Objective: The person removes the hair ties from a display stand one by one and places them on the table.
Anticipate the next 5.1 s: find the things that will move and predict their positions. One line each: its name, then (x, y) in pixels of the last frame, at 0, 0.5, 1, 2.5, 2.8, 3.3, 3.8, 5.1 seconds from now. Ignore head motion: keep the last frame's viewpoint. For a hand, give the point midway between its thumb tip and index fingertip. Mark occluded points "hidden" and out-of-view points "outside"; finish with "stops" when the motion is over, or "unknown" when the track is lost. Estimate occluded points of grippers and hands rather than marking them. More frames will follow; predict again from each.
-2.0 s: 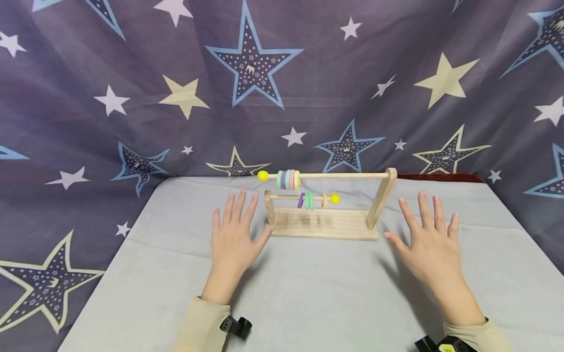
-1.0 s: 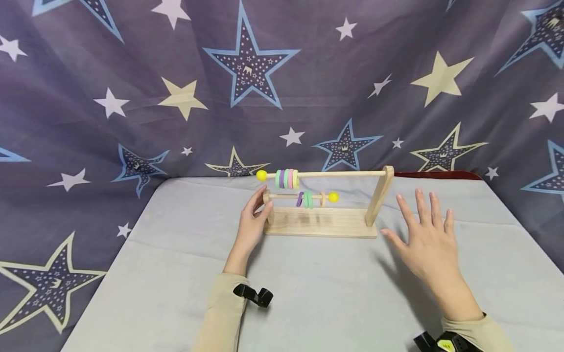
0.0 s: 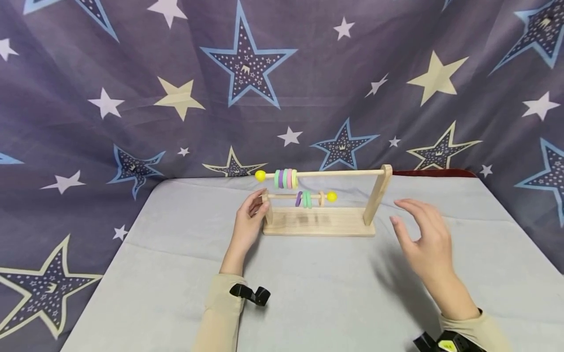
peach hair tie: (321, 198) (321, 198) (321, 198) (321, 201) (321, 200) (327, 199) (335, 198) (332, 213)
right hand: (388, 209) (363, 211) (331, 211) (311, 208) (314, 207) (321, 205) (328, 203) (327, 221)

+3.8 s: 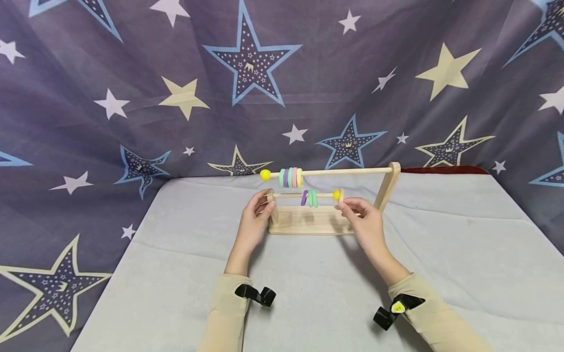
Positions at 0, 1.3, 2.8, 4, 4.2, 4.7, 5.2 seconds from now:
peach hair tie: (341, 197) (338, 212) (287, 238) (282, 246) stops
right hand: (334, 202) (333, 220) (285, 243) (280, 248) (281, 247) (290, 236) (307, 216)

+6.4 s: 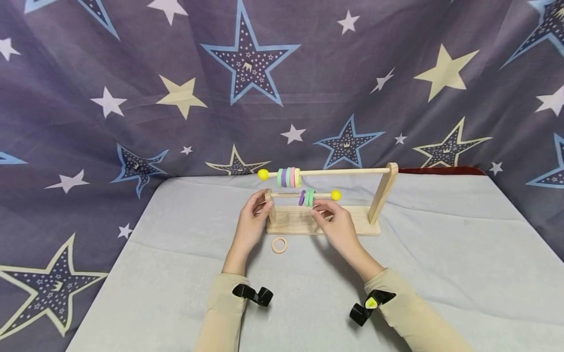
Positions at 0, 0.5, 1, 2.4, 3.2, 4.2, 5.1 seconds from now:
green hair tie: (311, 198) (312, 199) (318, 198) (336, 196) (341, 204) (323, 218) (307, 232)
right hand: (305, 207) (306, 209) (311, 206) (327, 205) (331, 212) (317, 226) (305, 239)

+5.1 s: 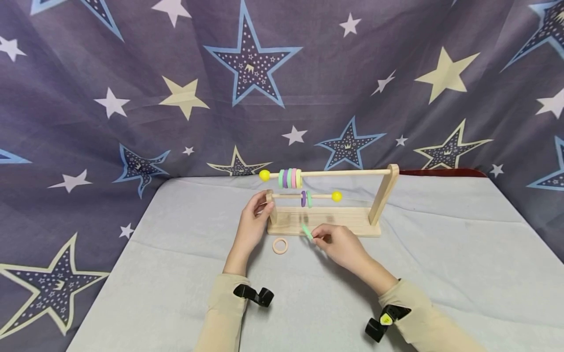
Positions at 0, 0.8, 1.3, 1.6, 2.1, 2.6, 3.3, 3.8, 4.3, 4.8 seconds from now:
green hair tie: (308, 233) (300, 243) stops
green hair tie: (309, 199) (309, 199) (309, 199) (309, 199) (309, 199) (309, 199) (309, 201) (314, 200) (326, 201) (334, 197)
right hand: (306, 239) (301, 250) (298, 250) (300, 244) (304, 225) (309, 208) (303, 209) (308, 208) (318, 208) (326, 206)

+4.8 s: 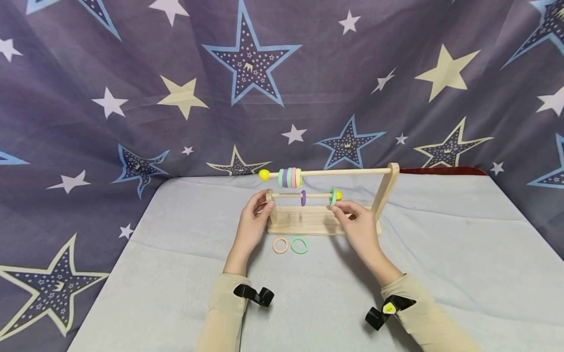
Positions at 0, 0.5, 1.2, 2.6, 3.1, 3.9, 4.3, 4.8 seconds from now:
green hair tie: (334, 197) (338, 197) (343, 200) (328, 227) (320, 237) (319, 243) stops
right hand: (326, 205) (332, 206) (336, 208) (327, 234) (319, 242) (319, 248) stops

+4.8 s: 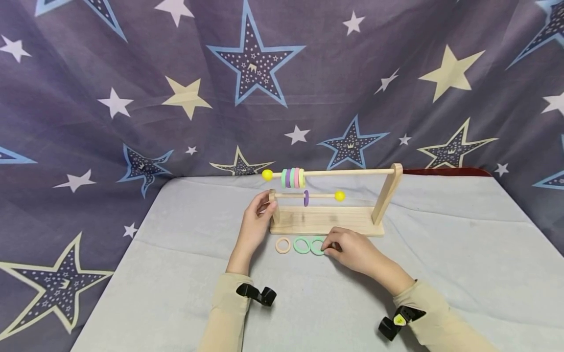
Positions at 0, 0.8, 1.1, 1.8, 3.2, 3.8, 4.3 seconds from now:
purple hair tie: (307, 198) (307, 198) (307, 198) (307, 198) (306, 200) (310, 200) (318, 199)
right hand: (317, 250) (319, 250) (319, 247) (311, 227) (300, 209) (303, 207) (311, 208)

